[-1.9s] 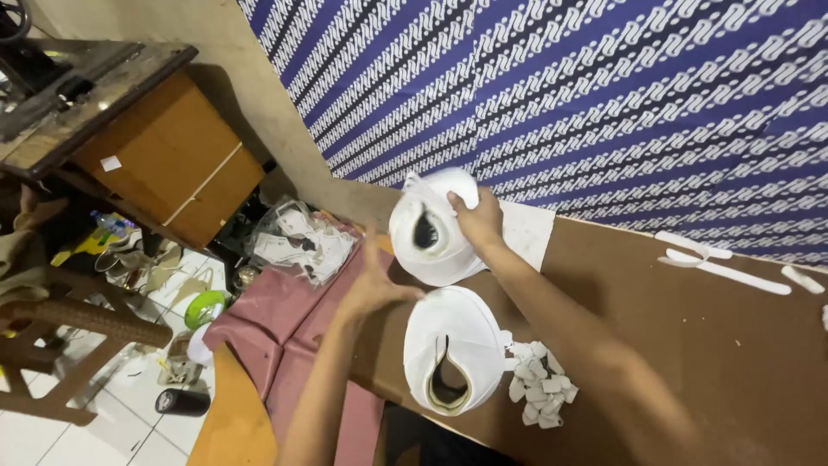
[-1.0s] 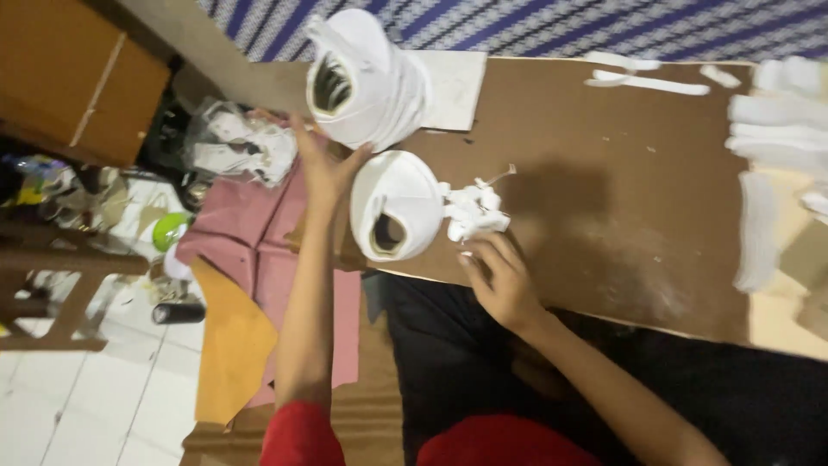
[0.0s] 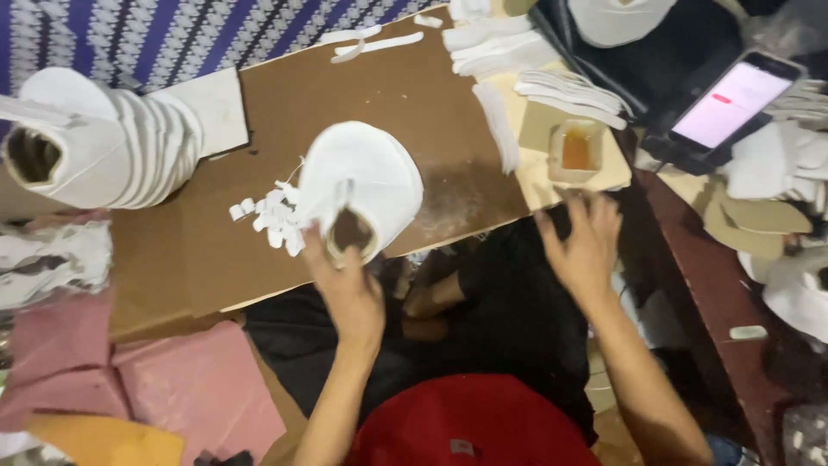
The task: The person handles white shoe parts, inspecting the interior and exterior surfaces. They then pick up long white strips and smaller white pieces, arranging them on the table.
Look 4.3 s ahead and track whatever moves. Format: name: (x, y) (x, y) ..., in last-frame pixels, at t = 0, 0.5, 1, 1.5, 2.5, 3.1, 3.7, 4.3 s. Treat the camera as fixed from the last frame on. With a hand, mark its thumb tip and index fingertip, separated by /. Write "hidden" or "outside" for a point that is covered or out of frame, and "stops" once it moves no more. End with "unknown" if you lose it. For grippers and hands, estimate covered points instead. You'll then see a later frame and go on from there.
white shoe upper: (358, 189) (384, 198) (376, 196) (358, 176) (417, 246) (424, 259) (398, 234) (389, 358)
left hand: (359, 251)/(346, 234) (361, 210)/(337, 217) (381, 179)/(325, 181) (342, 199)/(309, 183) (405, 281)/(401, 245) (408, 286)/(407, 248) (375, 275)/(378, 249) (358, 315)/(397, 282)
right hand: (538, 215)/(561, 196) (557, 158)/(577, 159) (596, 168)/(599, 167) (593, 176)/(597, 167) (463, 341)/(438, 320) (460, 362)/(433, 333) (475, 343)/(497, 306) (477, 299)/(498, 230)

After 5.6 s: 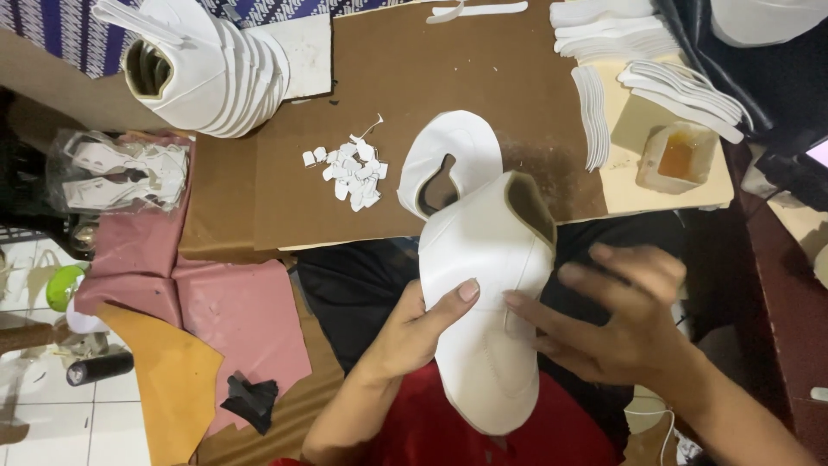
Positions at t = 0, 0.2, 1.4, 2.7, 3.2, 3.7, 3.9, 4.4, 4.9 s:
white shoe upper: (488, 300) (491, 292) (487, 305) (463, 226) (436, 213) (394, 227) (374, 190) (411, 241) (447, 253)
left hand: (471, 288)/(495, 270) (468, 299)/(485, 257) (413, 238)/(441, 233) (406, 234)/(431, 217) (477, 294)/(486, 260) (402, 236)/(402, 188) (427, 275)/(429, 240) (422, 289)/(432, 258) (438, 304)/(449, 285)
right hand: (526, 332)/(519, 302) (579, 333)/(557, 288) (674, 283)/(739, 200) (515, 232)/(560, 181) (489, 236)/(572, 194) (499, 282)/(521, 245) (486, 271)/(551, 203) (480, 323)/(459, 286) (490, 345)/(479, 312)

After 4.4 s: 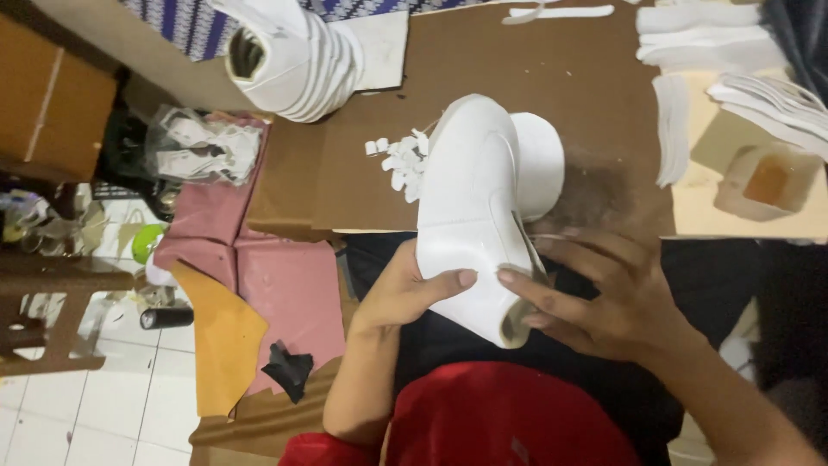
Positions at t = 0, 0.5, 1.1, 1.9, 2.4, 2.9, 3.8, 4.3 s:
white shoe upper: (474, 220) (505, 236) (515, 231) (428, 49) (434, 72) (444, 55) stops
white shoe upper: (537, 163) (537, 163) (537, 163) (537, 163) (537, 163) (546, 152) (507, 153) (567, 199)
left hand: (471, 276)/(484, 249) (485, 294)/(497, 277) (494, 287)/(506, 272) (403, 58)/(420, 47) (398, 93)/(392, 85) (508, 150)/(465, 166) (485, 193)/(497, 191) (537, 256)/(514, 279)
right hand: (526, 315)/(510, 276) (534, 339)/(527, 304) (548, 320)/(526, 292) (628, 248)/(639, 206) (743, 215)/(778, 194) (749, 190)/(761, 206) (785, 216)/(784, 223) (590, 312)/(565, 285)

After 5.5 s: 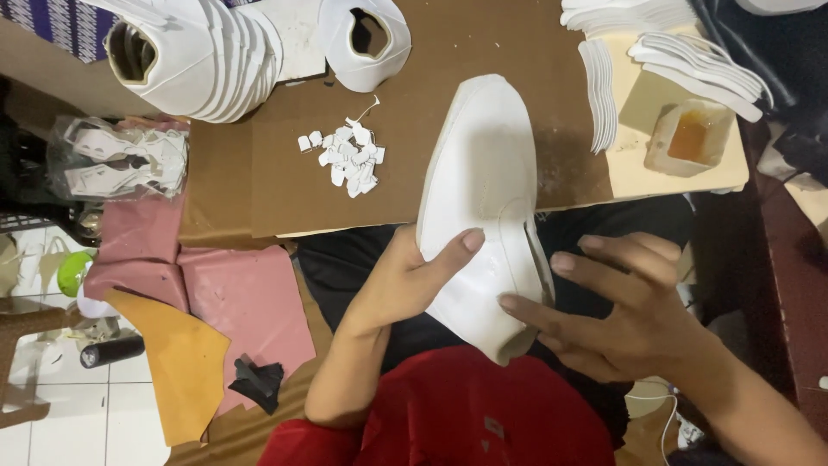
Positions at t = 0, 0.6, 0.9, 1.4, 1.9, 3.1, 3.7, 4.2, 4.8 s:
white shoe upper: (483, 217) (484, 228) (485, 224) (443, 217) (482, 271) (481, 242) (483, 265) (475, 271) (475, 279)
left hand: (474, 237)/(477, 260) (474, 242)/(482, 258) (469, 239)/(482, 241) (438, 242)/(458, 202) (419, 229)/(469, 219) (464, 218)/(477, 216) (470, 242)/(485, 250) (453, 225)/(425, 270) (456, 228)/(451, 260)
right hand: (546, 337)/(510, 305) (532, 354)/(507, 313) (548, 354)/(513, 314) (534, 278)/(560, 246) (637, 176)/(678, 125) (604, 256)/(590, 223) (534, 290)/(513, 251) (559, 329)/(529, 287) (513, 309)/(498, 272)

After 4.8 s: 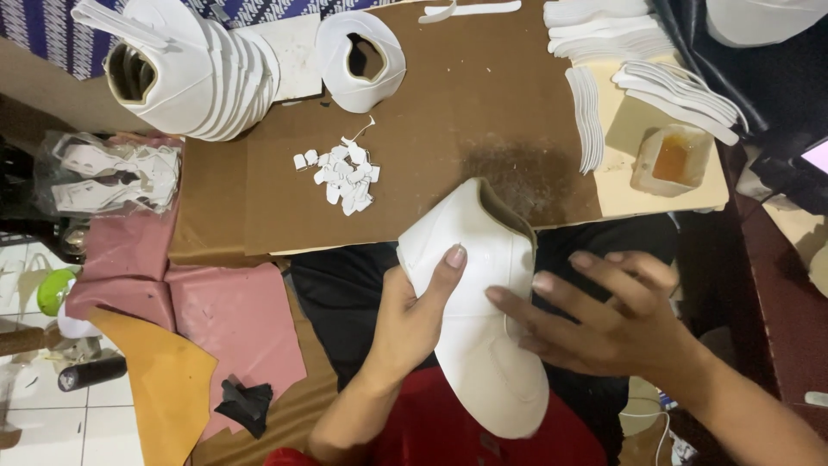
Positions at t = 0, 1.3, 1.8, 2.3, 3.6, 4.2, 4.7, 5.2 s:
white shoe upper: (476, 303) (466, 53) (447, 28) stops
long white strip: hidden hidden hidden (593, 87) (505, 229) (478, 262) (488, 288) (486, 296)
left hand: (458, 253)/(452, 284) (418, 195)/(450, 195) (435, 212)/(446, 206) (474, 207)/(482, 201) (507, 203)/(513, 206) (503, 217)/(509, 210) (519, 251)/(529, 238) (513, 257)/(521, 246)
right hand: (513, 332)/(499, 296) (484, 46)/(535, 3) (533, 103)/(574, 69) (585, 118)/(629, 73) (670, 171)/(696, 162) (684, 180)/(688, 176) (561, 270)/(538, 242) (557, 271)/(546, 231)

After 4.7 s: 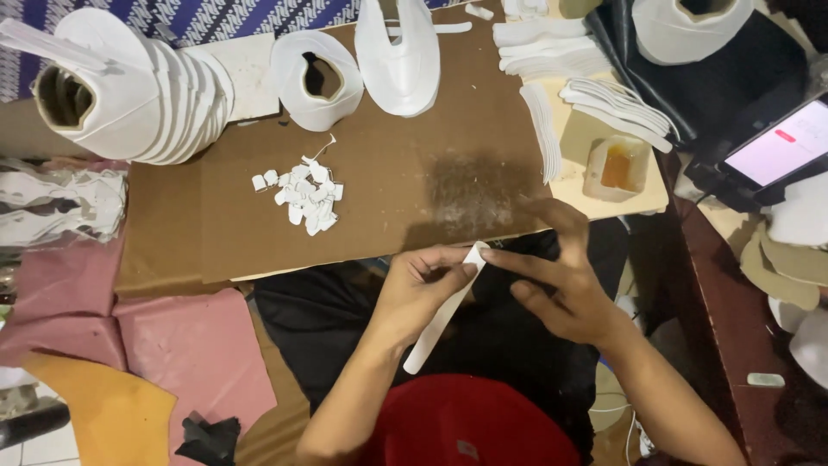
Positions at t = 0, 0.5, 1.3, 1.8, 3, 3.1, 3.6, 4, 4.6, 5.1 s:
long white strip: (445, 308) (442, 318) (457, 311) (416, 182) (410, 161) stops
long white strip: hidden hidden hidden hidden (512, 143) (490, 184) (458, 277) (456, 285) (451, 279) (444, 273)
left hand: (475, 266)/(484, 253) (470, 272)/(477, 261) (478, 273)/(486, 267) (410, 149)/(404, 159) (444, 169)/(436, 158) (471, 165)/(461, 156) (482, 239)/(486, 231) (474, 250)/(478, 241) (475, 247)/(482, 238) (459, 227)/(465, 224)
right hand: (514, 283)/(492, 257) (511, 284)/(497, 246) (503, 286)/(476, 252) (591, 234)/(577, 199) (517, 139)/(544, 112) (494, 175)/(527, 143) (501, 236)/(486, 219) (515, 244)/(500, 238) (525, 245)/(488, 239) (531, 223)/(539, 231)

